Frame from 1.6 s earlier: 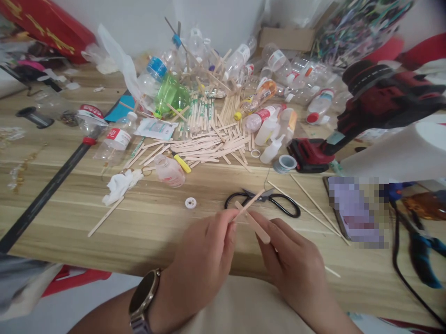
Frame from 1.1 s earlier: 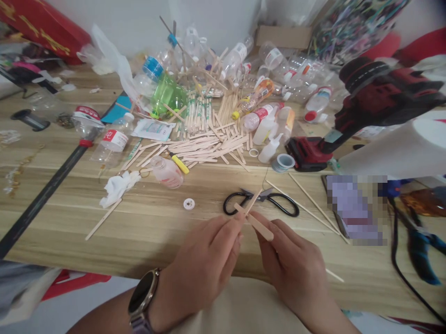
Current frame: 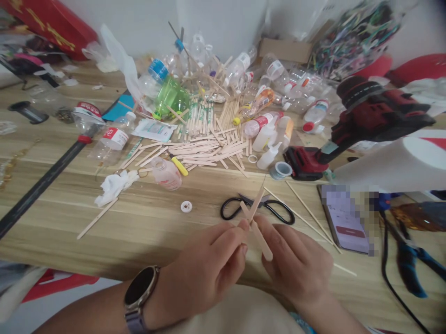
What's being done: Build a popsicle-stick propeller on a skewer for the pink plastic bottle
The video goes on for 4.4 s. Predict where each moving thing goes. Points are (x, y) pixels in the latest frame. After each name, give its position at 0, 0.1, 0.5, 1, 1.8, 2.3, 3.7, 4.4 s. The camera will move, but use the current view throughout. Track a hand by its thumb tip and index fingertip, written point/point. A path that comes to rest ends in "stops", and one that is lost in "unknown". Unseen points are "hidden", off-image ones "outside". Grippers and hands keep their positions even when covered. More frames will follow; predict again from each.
wooden popsicle stick (first blade): (256, 231) (256, 229) (260, 228) (260, 223) (258, 244) (252, 229) (247, 203) (244, 178)
wooden popsicle stick (second blade): (255, 206) (254, 204) (255, 209) (252, 204) (254, 213) (250, 210) (210, 182) (211, 192)
thin wooden skewer: (340, 268) (329, 263) (340, 266) hidden hidden hidden (324, 265) (245, 185)
left hand: (241, 248)/(255, 244) (239, 247)/(255, 240) (239, 250)/(257, 239) (243, 248)/(259, 230) (231, 247)/(242, 226) (228, 237)/(237, 220) (206, 192)/(211, 188) (246, 196)/(248, 209)
right hand: (268, 237)/(248, 218) (267, 231)/(245, 217) (268, 233)/(248, 220) (262, 227)/(245, 217) (258, 240)/(242, 229) (258, 232)/(240, 221) (251, 211)/(244, 209) (242, 183)/(229, 185)

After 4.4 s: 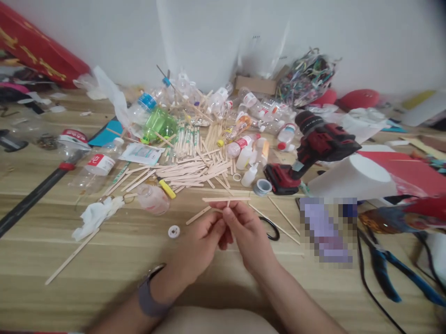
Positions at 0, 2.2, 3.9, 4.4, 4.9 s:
wooden popsicle stick (first blade): (226, 199) (196, 262) (208, 273) (208, 274) (208, 276)
thin wooden skewer: (228, 206) hidden (123, 317) stops
small glue bottle with yellow-green label: (249, 175) (294, 261) (253, 304) (268, 309) (267, 310)
left hand: (229, 217)/(233, 230) (195, 262)/(192, 291) (201, 271)/(201, 292) (202, 271)/(201, 295) (202, 276)/(202, 299)
right hand: (225, 205)/(214, 207) (296, 278)/(292, 242) (233, 329)/(233, 284) outside/(240, 288) outside/(244, 290)

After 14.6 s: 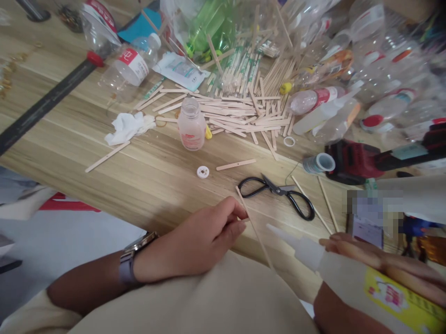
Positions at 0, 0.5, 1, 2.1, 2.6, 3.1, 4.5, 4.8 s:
wooden popsicle stick (first blade): (254, 228) (256, 233) (249, 226) (247, 226) (258, 238) (260, 243) (229, 222) (227, 223)
small glue bottle with yellow-green label: hidden (357, 286) (352, 289) (361, 296) (393, 284) (375, 268) (327, 189) (282, 151)
left hand: (244, 223)/(242, 230) (247, 226)/(243, 234) (247, 223)/(241, 239) (244, 226)/(246, 246) (244, 223)/(245, 233) (246, 226)/(243, 236) (235, 207)/(219, 218) (233, 210)/(218, 220)

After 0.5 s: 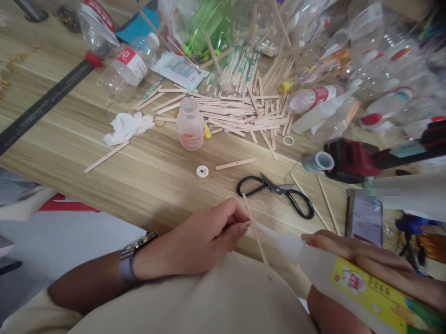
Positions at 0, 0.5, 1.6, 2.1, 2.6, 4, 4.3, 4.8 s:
wooden popsicle stick (first blade): (256, 232) (248, 225) (247, 225) (257, 236) (259, 242) (229, 221) (227, 222) (225, 220)
small glue bottle with yellow-green label: (355, 283) (350, 287) (359, 293) (393, 282) (378, 269) (337, 187) (288, 148) (248, 138)
left hand: (246, 225)/(242, 233) (246, 223)/(240, 238) (243, 225)/(245, 245) (244, 222)/(244, 232) (246, 225)/(243, 235) (234, 206)/(218, 217) (232, 209)/(218, 219) (229, 208)/(216, 218)
right hand: (306, 277)/(321, 256) (305, 289)/(312, 257) (301, 293)/(312, 264) (331, 275)/(352, 246) (363, 273)/(344, 230) (330, 196)/(304, 186) (258, 160)/(263, 143) (246, 156)/(248, 141)

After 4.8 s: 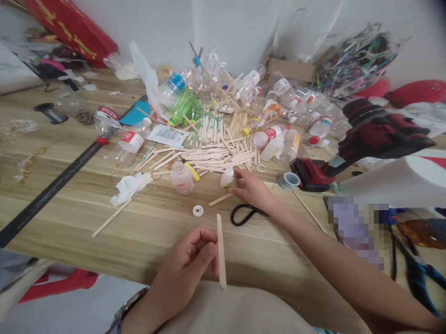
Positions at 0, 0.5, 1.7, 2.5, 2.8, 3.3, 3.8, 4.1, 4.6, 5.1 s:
wooden popsicle stick (first blade): (221, 250) (218, 250) (234, 252) (231, 251) (236, 250) (240, 259) (237, 250) (231, 253) (231, 293) (237, 302)
wooden popsicle stick (second blade): (220, 199) (220, 198) (225, 232) (224, 232) (229, 226) (229, 231) (235, 229) (233, 230) (222, 271) (220, 287)
thin wooden skewer: hidden hidden hidden hidden (162, 277) (233, 247) (163, 275) (165, 275) hidden hidden
left hand: (220, 239)/(215, 252) (218, 237)/(215, 252) (228, 243)/(230, 268) (232, 247)/(228, 274) (224, 250)/(233, 255) (234, 247)/(231, 273) (228, 255)/(235, 260) (223, 254)/(235, 255) (246, 283)/(231, 303) (238, 300)/(233, 316)
right hand: (232, 189)/(230, 177) (232, 198)/(232, 204) (249, 247)/(243, 258) (249, 257)/(236, 259) (251, 257)/(236, 256) (253, 265)/(238, 257) (254, 263)/(238, 252) (252, 265)/(239, 257) (247, 276)/(248, 282) (242, 285)/(250, 303)

